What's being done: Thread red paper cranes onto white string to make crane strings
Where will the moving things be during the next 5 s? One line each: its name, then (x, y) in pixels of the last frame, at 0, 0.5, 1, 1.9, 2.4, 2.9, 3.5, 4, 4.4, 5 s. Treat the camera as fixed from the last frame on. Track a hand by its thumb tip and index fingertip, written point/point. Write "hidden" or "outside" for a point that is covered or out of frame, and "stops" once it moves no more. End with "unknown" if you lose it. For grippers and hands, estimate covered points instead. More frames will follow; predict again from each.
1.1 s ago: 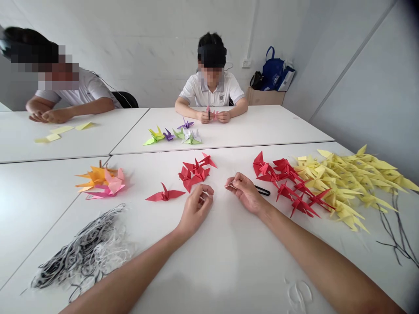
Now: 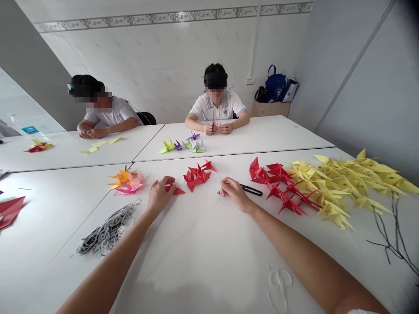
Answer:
white string with needle: (221, 190) (218, 195) (219, 196) (222, 178) (220, 182) (216, 189) (216, 189) (216, 189) (216, 189) (216, 182)
red paper crane: (208, 166) (209, 166) (212, 176) (215, 188) (208, 183) (205, 181) (207, 181) (206, 181) (206, 182) (214, 188)
left hand: (173, 184)/(174, 182) (207, 164)/(208, 161) (208, 173)/(210, 175) (209, 189)/(210, 182) (204, 184)/(200, 190) (204, 183)/(202, 184) (205, 184)/(203, 184) (204, 184)/(203, 184) (205, 185)/(204, 185) (207, 188)/(208, 191)
right hand: (221, 183)/(223, 188) (221, 184)/(222, 187) (229, 178)/(229, 179) (220, 185)/(222, 188) (220, 185)/(220, 186) (217, 189)/(215, 192) (218, 189)/(216, 192) (219, 189)/(216, 192) (218, 189)/(216, 192) (217, 188)/(215, 183)

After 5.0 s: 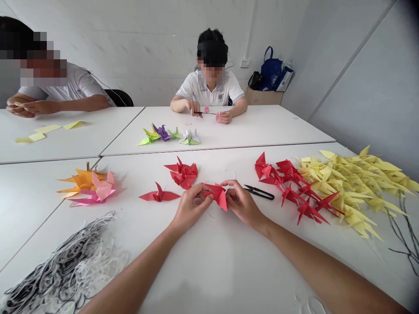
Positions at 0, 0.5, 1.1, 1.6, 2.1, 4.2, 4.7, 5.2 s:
white string with needle: (223, 187) (226, 184) (205, 187) (192, 182) (200, 196) (226, 209) (226, 211) (195, 239)
red paper crane: (218, 194) (218, 199) (222, 195) (229, 188) (228, 188) (236, 162) stops
left hand: (211, 195)/(212, 198) (211, 194)/(215, 197) (195, 181)/(195, 186) (185, 182)/(182, 181) (196, 185)/(194, 189) (217, 220)/(213, 221) stops
right hand: (224, 195)/(220, 188) (221, 202)/(219, 206) (226, 197)/(222, 199) (238, 191)/(226, 186) (236, 190)/(226, 187) unknown

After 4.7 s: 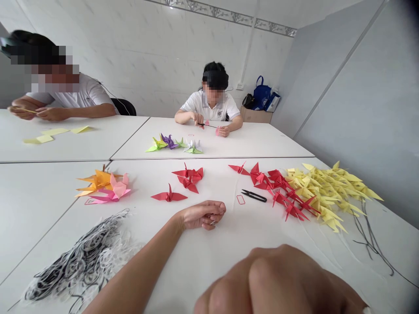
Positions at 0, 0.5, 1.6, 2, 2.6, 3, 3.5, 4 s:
white string with needle: (231, 205) (215, 216) (215, 192) (217, 189) (216, 190) (213, 191) stops
red paper crane: (196, 175) (196, 175) (220, 178) (221, 179) (221, 180) (219, 184) stops
left hand: (224, 212)/(220, 213) (223, 212)/(220, 215) (216, 193)/(216, 198) (216, 190)/(219, 195) (215, 194)/(220, 195) (216, 193)/(218, 197) (212, 192)/(214, 187) (211, 192)/(213, 188)

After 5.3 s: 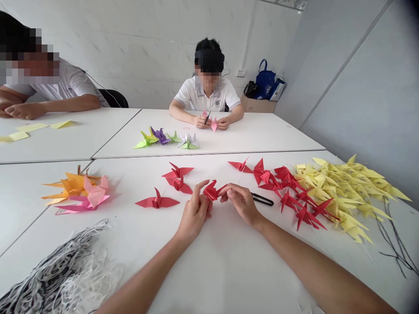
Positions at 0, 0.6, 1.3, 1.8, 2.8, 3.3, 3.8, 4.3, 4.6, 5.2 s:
white string with needle: (207, 197) hidden hidden (219, 193) (230, 184) (251, 189) (240, 219) (231, 243) (224, 209) (221, 192)
red paper crane: (241, 167) (241, 167) (241, 167) (241, 167) (241, 167) (231, 178) (221, 184) stops
red paper crane: (211, 192) (210, 194) (210, 195) (216, 201) (216, 201) (213, 201) (217, 180) stops
red paper crane: (179, 185) (179, 185) (179, 185) (179, 185) (179, 185) (179, 185) (179, 185) (180, 187) (182, 191) (195, 196)
left hand: (207, 198)/(211, 183) (207, 197)/(212, 184) (206, 198)/(213, 186) (212, 204)/(212, 208) (208, 204)/(213, 207) (205, 205)/(213, 205) (193, 201)/(204, 189) (180, 193)/(183, 182) (184, 195)/(186, 180) (193, 194)/(199, 185)
right hand: (228, 189)/(218, 196) (226, 192)/(218, 198) (224, 191)/(218, 200) (222, 192)/(222, 191) (243, 173)/(241, 175) (302, 150)/(307, 155) unknown

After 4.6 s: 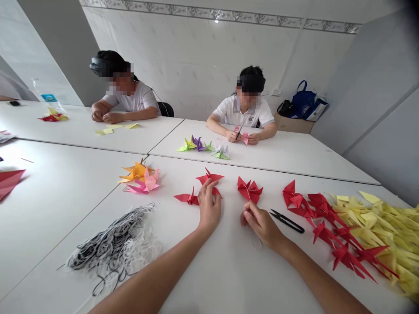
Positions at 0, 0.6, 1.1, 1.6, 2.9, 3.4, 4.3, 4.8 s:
white string with needle: (252, 218) (250, 202) (251, 205) (251, 202) (248, 195) (256, 222) (250, 199) (249, 203)
red paper crane: (215, 192) (231, 198) (230, 203) (212, 194) stops
red paper crane: (209, 177) (209, 177) (209, 177) (209, 177) (210, 164) (253, 192) (232, 195) (233, 196)
left hand: (216, 196)/(220, 184) (225, 197)/(231, 190) (222, 191)/(226, 185) (218, 188)/(219, 178) (213, 188)/(211, 168) (241, 214)/(249, 193) (233, 197)/(231, 183) (234, 197)/(233, 184)
right hand: (246, 212)/(248, 219) (246, 213)/(247, 217) (247, 211)/(243, 216) (246, 211)/(242, 215) (233, 220)/(230, 228) (256, 201)/(251, 204) (247, 208)/(245, 210) (246, 209)/(242, 211)

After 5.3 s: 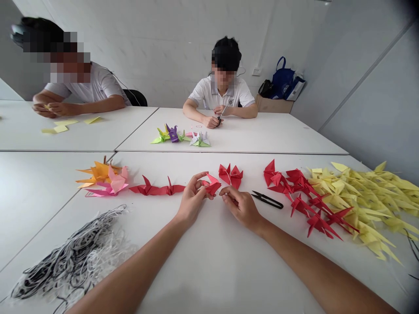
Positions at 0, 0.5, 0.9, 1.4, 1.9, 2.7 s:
white string with needle: (226, 191) (225, 192) (226, 190) (226, 189) (228, 181) (227, 182)
red paper crane: (212, 186) (211, 186) (212, 186) (215, 187) (222, 186) (221, 189)
left hand: (211, 187)/(209, 174) (211, 187)/(208, 175) (211, 187)/(209, 175) (212, 186)/(209, 175) (215, 190)/(216, 188) (213, 193)/(216, 193)
right hand: (224, 196)/(221, 199) (224, 198)/(221, 200) (224, 197)/(221, 200) (225, 196)/(222, 198) (226, 193)/(225, 193) (226, 190)/(224, 182)

